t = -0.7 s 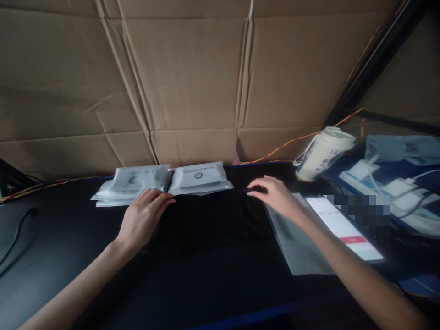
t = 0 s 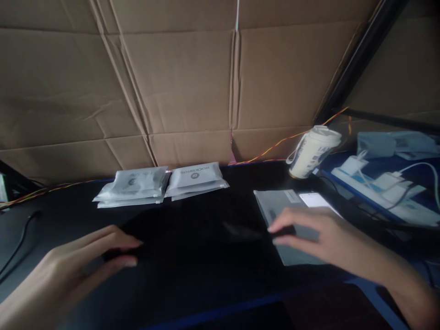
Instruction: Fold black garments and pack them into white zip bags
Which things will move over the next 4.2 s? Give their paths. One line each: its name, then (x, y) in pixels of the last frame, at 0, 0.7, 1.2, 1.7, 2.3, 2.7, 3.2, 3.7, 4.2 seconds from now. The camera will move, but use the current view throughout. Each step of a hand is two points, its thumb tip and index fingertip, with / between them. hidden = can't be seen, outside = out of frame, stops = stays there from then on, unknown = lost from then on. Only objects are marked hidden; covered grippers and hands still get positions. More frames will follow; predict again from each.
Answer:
black garment: (203, 234) (212, 274) (208, 264) (204, 270) (209, 266) (208, 267) (206, 271) (201, 273) (202, 268)
right hand: (278, 240)/(270, 235) (244, 257)/(238, 234) (222, 216)/(228, 195) (220, 241)/(224, 211) (231, 291)/(221, 235) (222, 265)/(219, 225) (217, 233)/(219, 208) (215, 223)/(218, 212) (155, 228)/(150, 217)

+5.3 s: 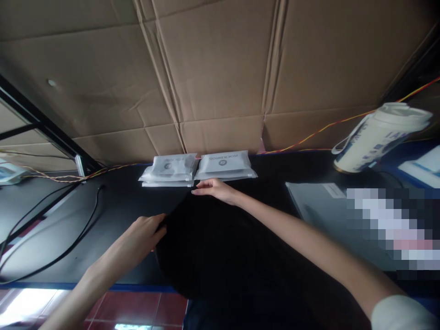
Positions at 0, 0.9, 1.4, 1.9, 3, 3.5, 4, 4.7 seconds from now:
black garment: (230, 252) (234, 252) (232, 251) (232, 253) (233, 250) (231, 253) (240, 230) (220, 218)
left hand: (166, 228)/(168, 235) (175, 233)/(172, 220) (185, 210)/(178, 197) (183, 209)/(179, 202) (219, 283)/(222, 237) (188, 295)/(212, 268) (181, 226)/(189, 217) (170, 202)/(167, 206)
right hand: (192, 193)/(195, 191) (190, 197)/(200, 194) (190, 195)/(192, 188) (195, 201)/(190, 195) (217, 213)/(211, 196) outside/(305, 294) (322, 235)/(311, 225) (279, 196)/(279, 191)

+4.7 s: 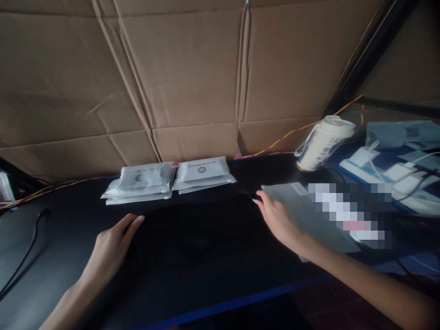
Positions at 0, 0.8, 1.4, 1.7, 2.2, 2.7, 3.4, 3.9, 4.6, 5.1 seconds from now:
black garment: (203, 231) (201, 233) (205, 233) (204, 235) (195, 230) (235, 225) (237, 223) (228, 213) (226, 216) (231, 222)
left hand: (143, 222)/(141, 227) (132, 226)/(127, 237) (137, 238)/(136, 233) (137, 239)/(137, 231) (130, 223)/(132, 210) (251, 194)/(245, 185) (236, 236)/(243, 217) (235, 235)/(239, 212) (233, 235)/(235, 216) (237, 246)/(242, 226)
right hand: (258, 200)/(257, 195) (270, 209)/(249, 195) (275, 209)/(255, 201) (231, 219)/(226, 204) (209, 238)/(208, 215) (262, 189)/(240, 204) (263, 216)/(257, 214) (272, 234)/(270, 236) (262, 219)/(269, 220) (276, 227)/(281, 237)

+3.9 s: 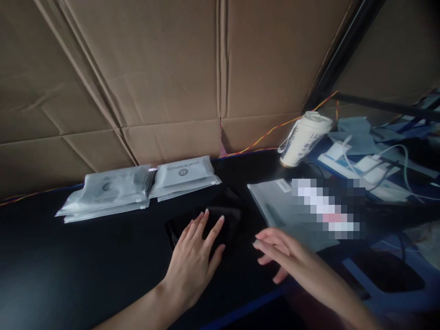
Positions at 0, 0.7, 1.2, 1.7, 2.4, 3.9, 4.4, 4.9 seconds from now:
black garment: (213, 220) (211, 223) (216, 231) (209, 232) (211, 243) (213, 241) stops
left hand: (221, 244)/(224, 218) (219, 245)/(220, 222) (224, 256)/(228, 233) (192, 207)/(208, 216) (203, 228)/(217, 225) (206, 239)/(216, 218) (199, 249)/(217, 228) (195, 247)/(215, 224)
right hand: (260, 242)/(257, 242) (249, 222)/(256, 223) (263, 234)/(269, 243) (207, 274)/(207, 300) (193, 310)/(195, 312) (237, 231)/(224, 227) (259, 226)/(260, 213) (262, 226)/(258, 220)

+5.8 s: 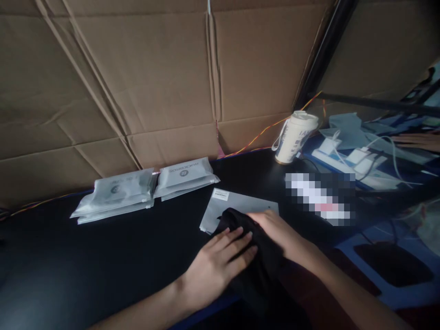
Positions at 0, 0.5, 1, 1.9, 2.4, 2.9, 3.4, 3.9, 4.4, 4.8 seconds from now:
black garment: (251, 257) (252, 269) (249, 260) (243, 251) (251, 243) (238, 228) (233, 224) hidden hidden hidden
frosted zip bag with white label: (239, 209) (240, 210) (237, 215) (243, 214) (244, 219) (234, 224) (231, 216) (241, 230) (249, 233) (249, 228)
left hand: (238, 262)/(258, 251) (244, 269)/(260, 264) (228, 263)/(253, 242) (226, 250)/(242, 235) (245, 227)/(251, 232) (211, 214)/(206, 209) (240, 229)/(232, 216) (222, 226)/(223, 222) (213, 198)/(214, 203) (221, 206)/(221, 213)
right hand: (247, 226)/(243, 235) (245, 222)/(231, 221) (276, 232)/(262, 218) (239, 225)/(224, 224) (249, 227)/(234, 224) (246, 211)/(235, 207) (238, 207)/(229, 208) (215, 195)/(212, 193) (214, 195)/(214, 198) (216, 189)/(216, 192)

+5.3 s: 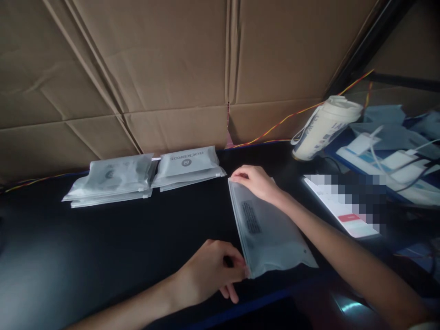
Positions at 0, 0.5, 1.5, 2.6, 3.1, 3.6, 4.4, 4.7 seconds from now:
frosted zip bag with white label: (268, 229) (268, 222) (268, 208) (252, 161) (243, 161) (253, 160) stops
packed white ROCKBROS zip bag: (113, 176) (113, 176) (113, 176) (113, 176) (112, 175) (78, 169) (216, 247) (236, 231)
left hand: (254, 271)/(247, 280) (255, 266)/(246, 278) (250, 276)/(245, 275) (133, 201)/(137, 197) (134, 191)/(137, 189) (39, 155)/(28, 152) (287, 292)/(291, 291) (242, 268)/(250, 263)
right hand: (233, 176)/(231, 180) (235, 223)/(252, 195) (256, 221)/(258, 206) (236, 166)/(240, 154) (239, 169)/(237, 164) (235, 209)/(228, 217) (293, 281)/(287, 290) (313, 266)/(300, 273)

